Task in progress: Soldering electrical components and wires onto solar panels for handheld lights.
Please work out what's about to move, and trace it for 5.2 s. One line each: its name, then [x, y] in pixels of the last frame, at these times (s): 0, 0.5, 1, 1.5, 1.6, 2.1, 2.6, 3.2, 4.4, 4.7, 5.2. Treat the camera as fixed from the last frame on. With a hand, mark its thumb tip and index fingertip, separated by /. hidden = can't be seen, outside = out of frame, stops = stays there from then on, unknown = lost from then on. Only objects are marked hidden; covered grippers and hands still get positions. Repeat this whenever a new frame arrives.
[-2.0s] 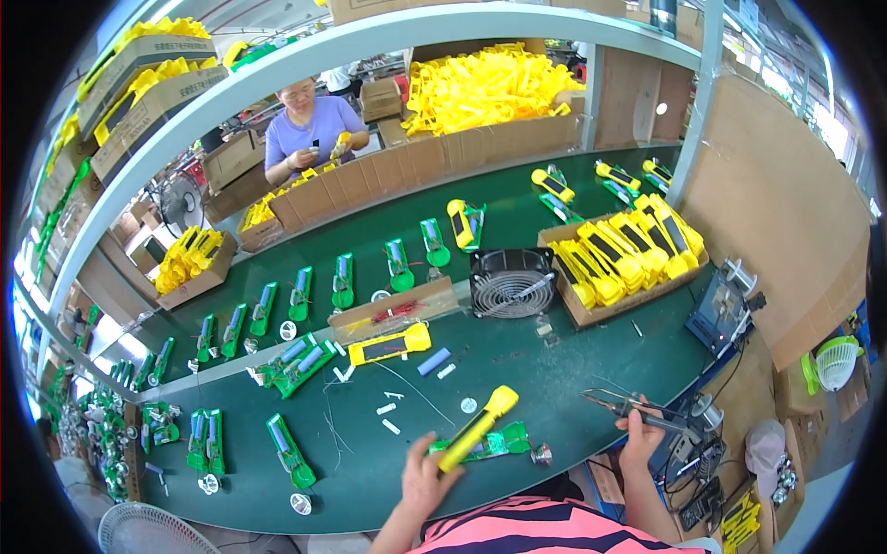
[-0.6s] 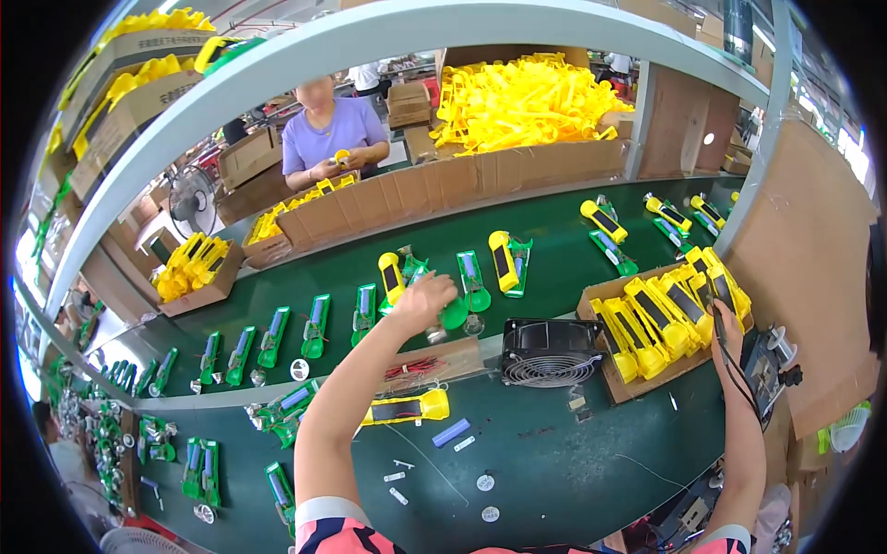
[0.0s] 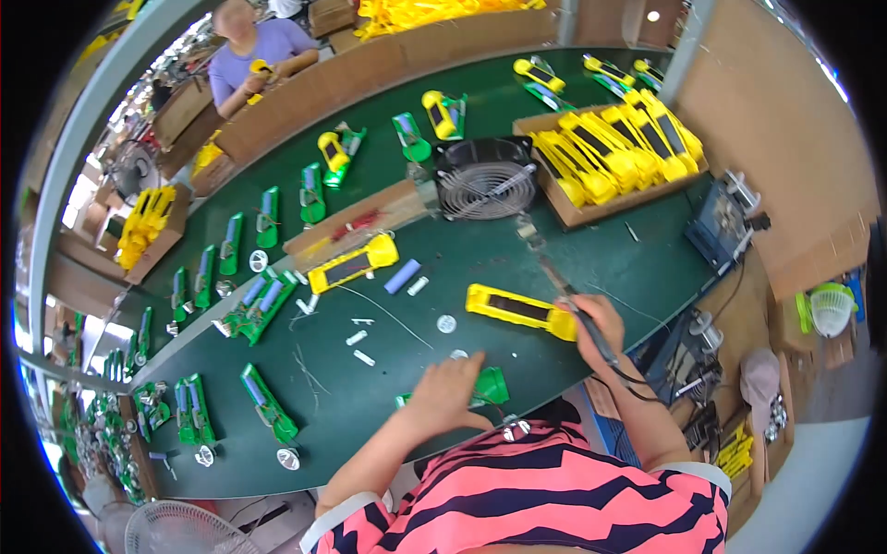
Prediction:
soldering iron: [579, 313] [536, 354] [544, 364] [529, 349] [528, 350] [524, 352] [539, 352] [551, 355] [557, 345] [545, 341] [546, 347]
yellow solar panel housing: [521, 312] [488, 377] [475, 371] [473, 375] [472, 375] [472, 375] [477, 375] [479, 373] [454, 371] stops
left hand: [489, 421]/[476, 361] [494, 388]/[492, 365] [436, 380]/[436, 376] [443, 385]/[444, 383] [442, 385]/[444, 384] [439, 384]/[441, 384] [440, 385]/[443, 385] [435, 385]/[436, 387] [461, 376]/[462, 373] stops
right hand: [566, 309]/[569, 298] [525, 357]/[523, 338] [522, 370]/[528, 351] [509, 360]/[507, 353] [507, 361]/[505, 354] [504, 363]/[501, 356] [523, 359]/[521, 351] [532, 382]/[529, 346] [539, 355]/[538, 343] [527, 354]/[522, 344] [528, 358]/[527, 350]

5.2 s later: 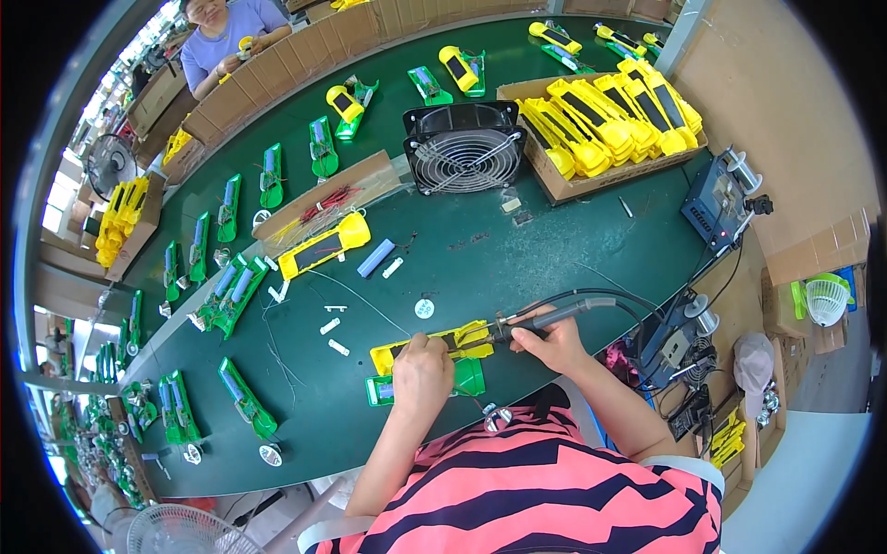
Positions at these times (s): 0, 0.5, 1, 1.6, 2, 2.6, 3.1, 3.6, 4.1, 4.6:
soldering iron: [532, 323] [485, 362] [494, 336] [548, 373] [542, 368] stops
yellow solar panel housing: [432, 348] [431, 346] [434, 327] [433, 316] stops
green housing with battery and reflector: [431, 382] [433, 384] [447, 360] [440, 351] stops
left hand: [440, 354]/[439, 351] [440, 353]/[440, 351] [440, 388]/[443, 374] [441, 369]/[438, 364] [440, 369]/[437, 367] [441, 366]/[438, 365] [441, 365]/[434, 361] [396, 389]/[393, 372] [441, 378]/[448, 360] [441, 379]/[449, 362]
right hand: [512, 334]/[510, 325] [476, 401]/[475, 342] [488, 374]/[481, 315] [515, 378]/[517, 366] [516, 370]/[520, 358] [517, 370]/[521, 359] [532, 367]/[535, 354] [521, 371]/[527, 360] stops

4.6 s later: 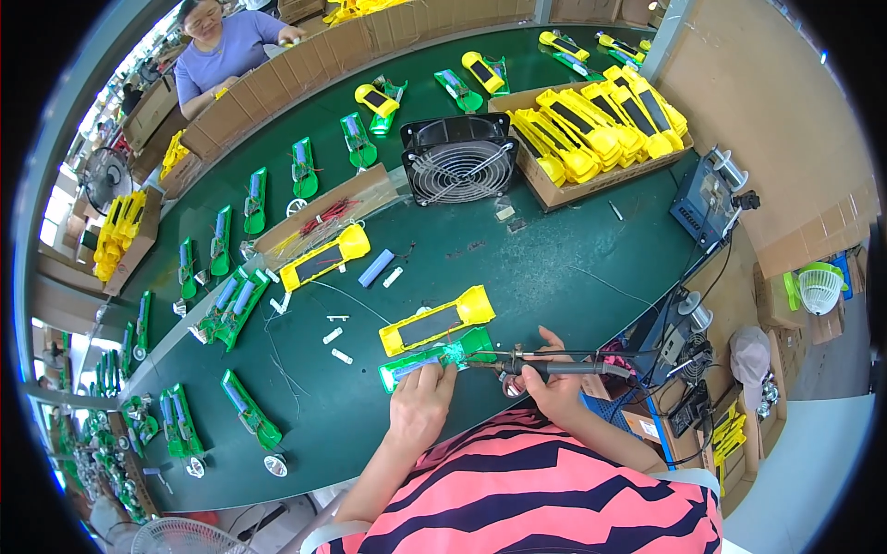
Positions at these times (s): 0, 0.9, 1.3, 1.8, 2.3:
soldering iron: [545, 367] [573, 347] [614, 331] [658, 289] [715, 173]
yellow solar panel housing: [434, 323] [434, 323] [433, 329] [426, 331] [295, 147]
green housing with battery and reflector: [438, 359] [438, 359] [441, 360] [448, 341] [307, 152]
left hand: [443, 384]/[451, 368] [441, 380]/[446, 363] [383, 345]/[381, 328] [400, 354]/[385, 336] [301, 175]/[284, 165]
right hand: [523, 368]/[527, 356] [554, 348]/[554, 332] [593, 326]/[604, 304] [644, 279]/[652, 267] [695, 152]/[708, 138]

